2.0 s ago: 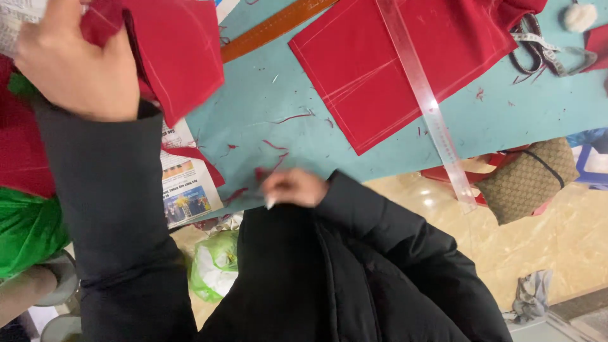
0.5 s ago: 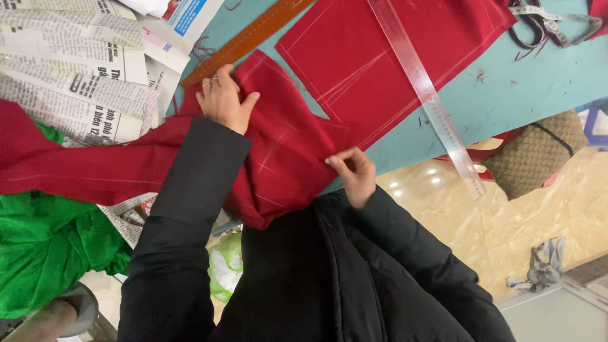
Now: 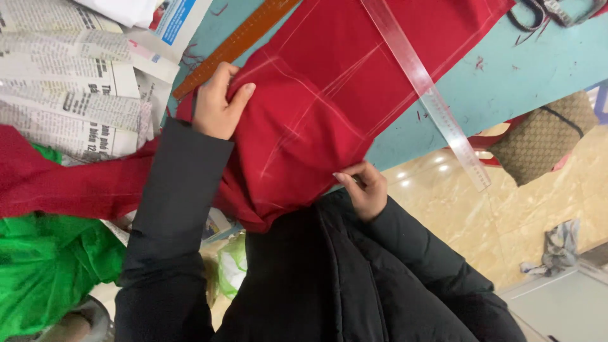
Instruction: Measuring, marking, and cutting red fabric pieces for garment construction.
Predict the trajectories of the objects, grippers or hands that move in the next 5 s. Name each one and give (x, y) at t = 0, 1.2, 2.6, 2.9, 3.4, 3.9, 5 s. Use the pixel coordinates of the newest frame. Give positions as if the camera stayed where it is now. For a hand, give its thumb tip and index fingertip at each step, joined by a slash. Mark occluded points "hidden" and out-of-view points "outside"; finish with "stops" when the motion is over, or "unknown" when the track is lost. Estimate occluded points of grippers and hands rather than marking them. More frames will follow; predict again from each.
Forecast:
large red fabric piece with long tail: (280, 152) (270, 154) (269, 155) (268, 155) (268, 155) (267, 153) (257, 138)
small white tailor's chalk: (336, 176) (329, 186) (328, 184) (329, 185) (328, 186) (328, 185) (362, 189)
left hand: (253, 85)/(244, 78) (263, 86)/(248, 77) (261, 83)/(244, 82) (260, 82)/(245, 73) (258, 77)/(248, 70) (256, 78)/(242, 68) (327, 180)/(343, 152)
right hand: (336, 173)/(341, 171) (329, 180)/(334, 185) (329, 179)/(333, 183) (329, 179)/(334, 183) (329, 179)/(334, 183) (330, 179)/(334, 183) (365, 183)/(368, 179)

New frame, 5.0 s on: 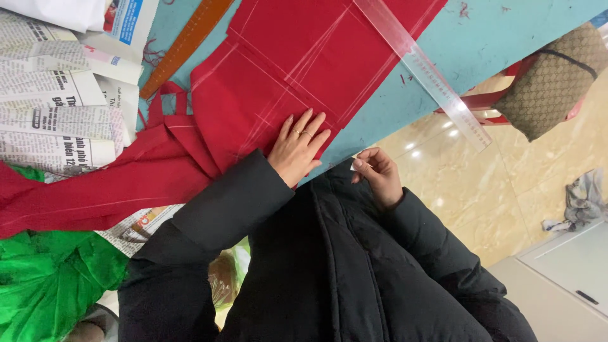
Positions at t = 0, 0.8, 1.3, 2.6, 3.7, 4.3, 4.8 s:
large red fabric piece with long tail: (237, 128) (240, 130) (240, 130) (237, 130) (260, 132) (240, 122) (239, 123)
left hand: (317, 162)/(328, 130) (321, 136)/(320, 140) (321, 135)/(318, 147) (294, 121)/(286, 82) (255, 89)/(231, 56) (320, 149)/(323, 120) (327, 150)/(335, 124)

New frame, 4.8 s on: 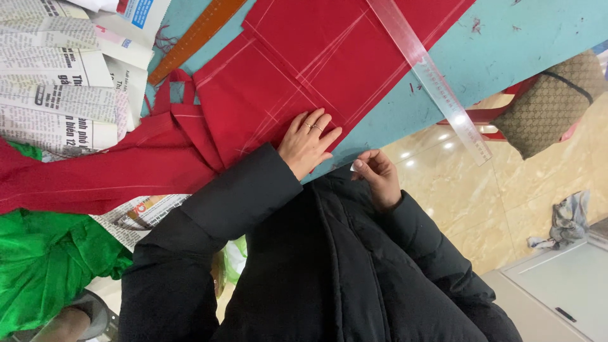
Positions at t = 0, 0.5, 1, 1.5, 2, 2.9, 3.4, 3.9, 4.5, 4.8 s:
large red fabric piece with long tail: (242, 119) (240, 119) (247, 125) (158, 147) (169, 146) stops
clear plastic ruler: (416, 55) (416, 55) (416, 55) (384, 6) (330, 24) (229, 93) (213, 98) (211, 99) (201, 121) (168, 145)
small white tailor's chalk: (353, 168) (356, 166) (359, 158) hidden hidden outside outside outside (239, 55) outside
left hand: (329, 154)/(340, 128) (323, 147)/(329, 118) (295, 152)/(293, 148) (117, 177)/(81, 192) (288, 109)/(248, 82) (209, 143)/(195, 151) (199, 136)/(186, 144) (200, 135)/(188, 142) (198, 142)/(189, 147) (167, 196)/(164, 206)
right hand: (357, 161)/(361, 157) (359, 161)/(363, 157) (365, 150)/(361, 146) (453, 117)/(459, 123) (461, 65)/(465, 64) outside outside outside (242, 57)/(243, 54) outside

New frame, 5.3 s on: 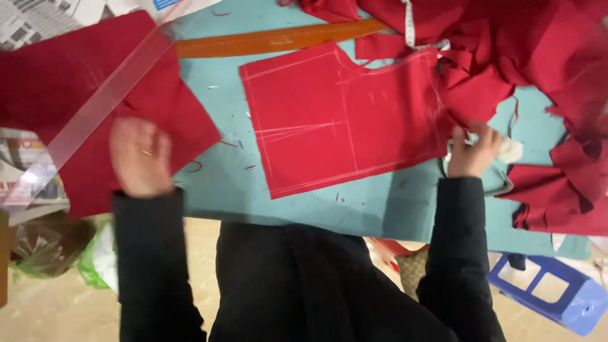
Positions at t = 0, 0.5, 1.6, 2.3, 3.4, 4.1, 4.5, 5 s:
red chalk-marked bodice panel: (347, 119) (345, 120) (393, 128) (392, 130) (380, 144) (372, 154) stops
left hand: (133, 135)/(126, 124) (291, 158)/(262, 139) (326, 193)/(325, 185) (303, 141)/(295, 122) (285, 160)/(278, 144) (288, 160)/(284, 145) (323, 142)/(335, 118) (274, 139)/(288, 133)
right hand: (456, 130)/(470, 124) (404, 87)/(436, 71) (355, 134)/(358, 119) (353, 157)/(379, 145) (339, 177)/(352, 165) (376, 151)/(394, 135) (453, 172)/(467, 168) (463, 186)/(480, 185)

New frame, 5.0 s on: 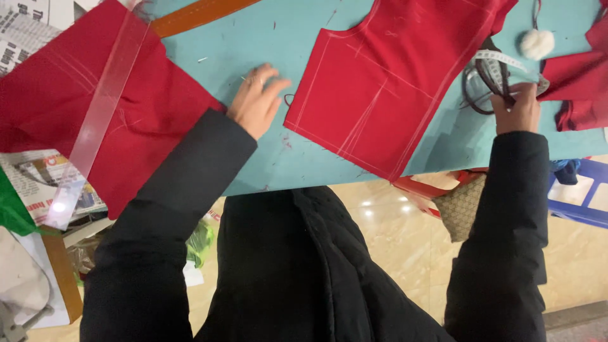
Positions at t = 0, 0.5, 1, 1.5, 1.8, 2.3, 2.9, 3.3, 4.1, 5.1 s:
large black tailor's scissors: (492, 71) (512, 141) (483, 257) (366, 264) (384, 280) (385, 262) (367, 248) (370, 245) (354, 236) (272, 200)
left hand: (275, 94)/(288, 84) (269, 104)/(282, 100) (255, 97)/(250, 88) (340, 157)/(354, 157) (402, 136)/(407, 135) (399, 140)/(412, 131) (405, 127)/(417, 115) (399, 110)/(407, 92) (370, 124)/(383, 119) (268, 120)/(278, 110)
right hand: (493, 97)/(513, 91) (523, 192)/(543, 197) (438, 268)/(431, 260) (333, 265)/(340, 249) (348, 279)/(355, 264) (353, 263)/(358, 250) (334, 258)/(341, 242) (339, 254)/(347, 239) (327, 246)/(336, 230) (286, 241)/(264, 216)

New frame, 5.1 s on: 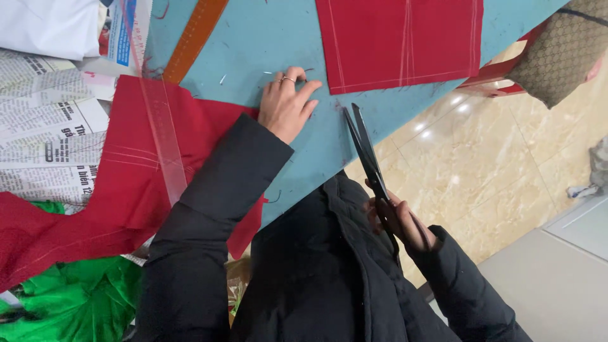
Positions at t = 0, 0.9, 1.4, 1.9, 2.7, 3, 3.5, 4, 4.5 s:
large black tailor's scissors: (372, 173) (351, 155) (355, 166) (353, 166) (363, 147) (358, 168) (351, 164) (350, 158) (348, 156)
left hand: (313, 102)/(318, 86) (322, 90)/(326, 87) (328, 87)/(328, 92) (314, 94)/(311, 91) (305, 91)/(310, 79) (310, 90)/(326, 82) (319, 92)/(319, 96) (320, 89)/(322, 93) (322, 85)/(323, 88)
right hand: (407, 203)/(364, 191) (371, 180)/(346, 161) (374, 189)/(348, 177) (376, 200)/(346, 175) (394, 176)/(355, 155) (389, 200)/(359, 175) (377, 193)/(348, 169) (369, 187)/(344, 162) (357, 179)/(339, 154)

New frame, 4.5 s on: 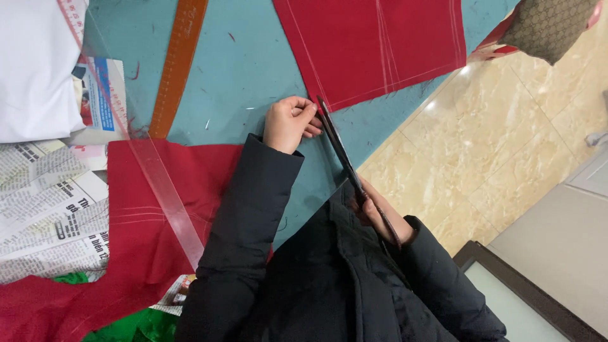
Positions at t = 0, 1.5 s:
large black tailor's scissors: (353, 176) (348, 164)
right hand: (366, 200)/(344, 172) (355, 182)/(347, 186)

